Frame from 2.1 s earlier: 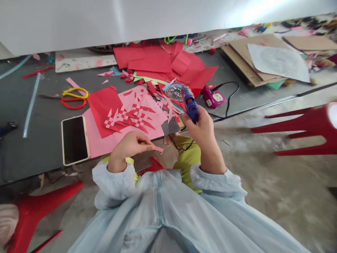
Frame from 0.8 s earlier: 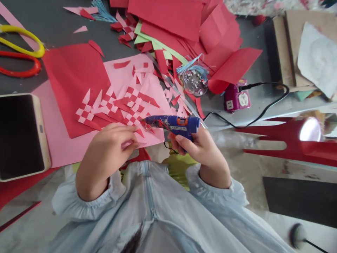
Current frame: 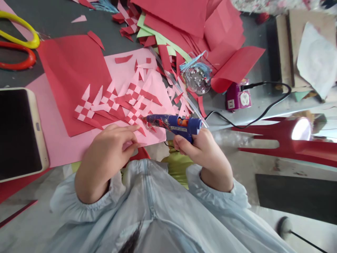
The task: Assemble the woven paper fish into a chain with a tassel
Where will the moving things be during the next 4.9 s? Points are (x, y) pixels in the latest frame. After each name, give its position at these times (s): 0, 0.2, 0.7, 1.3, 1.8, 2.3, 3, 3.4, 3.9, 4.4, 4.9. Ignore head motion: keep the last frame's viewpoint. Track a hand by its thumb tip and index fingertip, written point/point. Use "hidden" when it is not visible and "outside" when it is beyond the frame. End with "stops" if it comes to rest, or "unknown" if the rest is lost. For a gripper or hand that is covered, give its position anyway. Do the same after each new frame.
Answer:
blue hot glue gun: (177, 125) (178, 126) (178, 127) (178, 128) (176, 127) (178, 128) (179, 127) (177, 127) (176, 125) (176, 128) (173, 131)
left hand: (134, 142)/(135, 149) (136, 142)/(134, 149) (136, 142)/(135, 148) (135, 142)/(135, 148) (135, 142)/(134, 147) (134, 141)/(134, 148) (135, 141)/(134, 148) (136, 142)/(135, 148) (137, 140)/(136, 146) (135, 132)/(134, 138) (133, 132)/(134, 138)

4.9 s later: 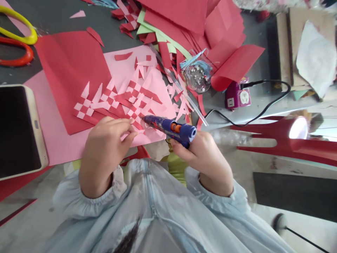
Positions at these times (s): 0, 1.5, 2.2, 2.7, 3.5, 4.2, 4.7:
blue hot glue gun: (173, 129) (171, 127) (177, 110) (163, 101) (156, 99) stops
left hand: (132, 130)/(133, 136) (129, 128)/(132, 135) (138, 128)/(135, 133) (139, 125)/(135, 128) (141, 130)/(140, 119) (143, 132)/(140, 119) (143, 134)/(140, 119)
right hand: (173, 141)/(178, 146) (173, 140)/(178, 147) (154, 132)/(159, 127) (151, 117)/(156, 112) (151, 116)/(157, 107) stops

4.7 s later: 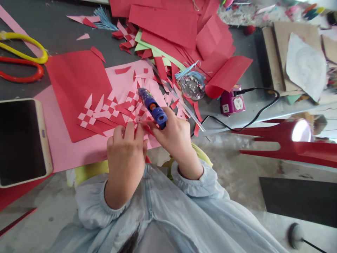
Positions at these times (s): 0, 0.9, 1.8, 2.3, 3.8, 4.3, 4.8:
blue hot glue gun: (153, 108) (152, 107) (178, 102) (205, 107) (226, 110) (227, 109) (223, 108)
right hand: (151, 122)/(155, 115) (148, 122)/(155, 113) (163, 121)/(169, 117) (180, 126)/(187, 124) (200, 127)/(203, 125) (197, 128)/(202, 124) (195, 129)/(200, 124)

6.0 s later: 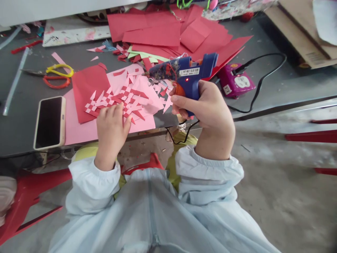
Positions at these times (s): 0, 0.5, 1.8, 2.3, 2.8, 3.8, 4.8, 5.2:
blue hot glue gun: (187, 74) (181, 71) (177, 68) (152, 79) (139, 81) (142, 79) (175, 77) (177, 77)
chain of woven paper fish: (122, 100) (123, 100) (117, 98) (112, 102) (115, 102) (117, 105) (141, 108) (140, 109)
single woven paper fish: (92, 107) (92, 107) (89, 108) (70, 115) (69, 123) (66, 122) (94, 122) (103, 122)
left hand: (130, 117)/(125, 105) (127, 112)/(120, 99) (90, 109)/(79, 105) (64, 123)/(58, 115) (58, 133)/(56, 125) (55, 133)/(45, 126) (89, 130)/(88, 123) (95, 130)/(97, 124)
right hand: (166, 101)/(176, 99) (156, 101)/(168, 92) (154, 97)/(164, 87) (141, 101)/(148, 91) (141, 99)/(145, 87) (142, 99)/(145, 87) (166, 101)/(172, 90) (167, 99)/(173, 89)

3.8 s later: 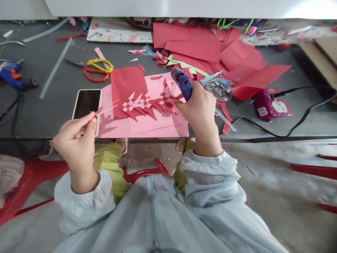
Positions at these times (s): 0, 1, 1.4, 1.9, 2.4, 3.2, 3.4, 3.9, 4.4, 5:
blue hot glue gun: (183, 83) (218, 87) (221, 88) (235, 84) (227, 86) (221, 88) (218, 88) (219, 88) (221, 87) (234, 81)
chain of woven paper fish: (147, 104) (171, 112) stops
single woven paper fish: (101, 112) (131, 117) (139, 118) (138, 120) (136, 119) (141, 119) (141, 119) (141, 116) (138, 113) (151, 119)
left hand: (96, 121)/(92, 112) (127, 124)/(125, 117) (129, 125)/(131, 119) (127, 124)/(130, 118) (126, 123)/(127, 113) (130, 122)/(128, 112) (131, 122)/(129, 113) (125, 118)/(123, 112) (121, 114)/(117, 108) (120, 116)/(120, 107)
right hand: (177, 102)/(183, 92) (202, 109)/(210, 99) (204, 107)/(212, 98) (212, 103)/(212, 98) (205, 107)/(207, 106) (199, 107)/(202, 105) (199, 107)/(201, 106) (198, 107)/(201, 107) (201, 107)/(203, 105) (210, 105)/(216, 99)

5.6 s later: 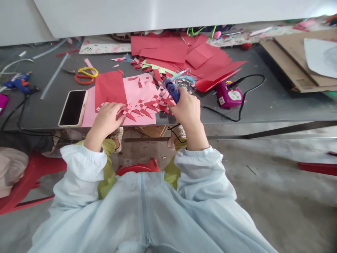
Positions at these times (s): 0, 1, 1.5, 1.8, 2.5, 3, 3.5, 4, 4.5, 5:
blue hot glue gun: (172, 90) (168, 89) (211, 67) (204, 70) (189, 78) (160, 90) (140, 104) (135, 105) (125, 108) (120, 106)
chain of woven paper fish: (143, 108) (142, 104) (152, 71) (151, 74) (144, 108) (136, 111) (139, 103) stops
left hand: (125, 116)/(126, 108) (124, 101)/(126, 101) (139, 46)/(140, 49) (128, 53)/(125, 57) (124, 105)/(122, 105) (103, 112)/(104, 111) (110, 117)/(113, 112) (114, 112)/(108, 119) (117, 113)/(104, 126) (117, 126)/(104, 134)
right hand: (168, 104)/(174, 93) (171, 101)/(174, 93) (194, 86)/(200, 80) unknown

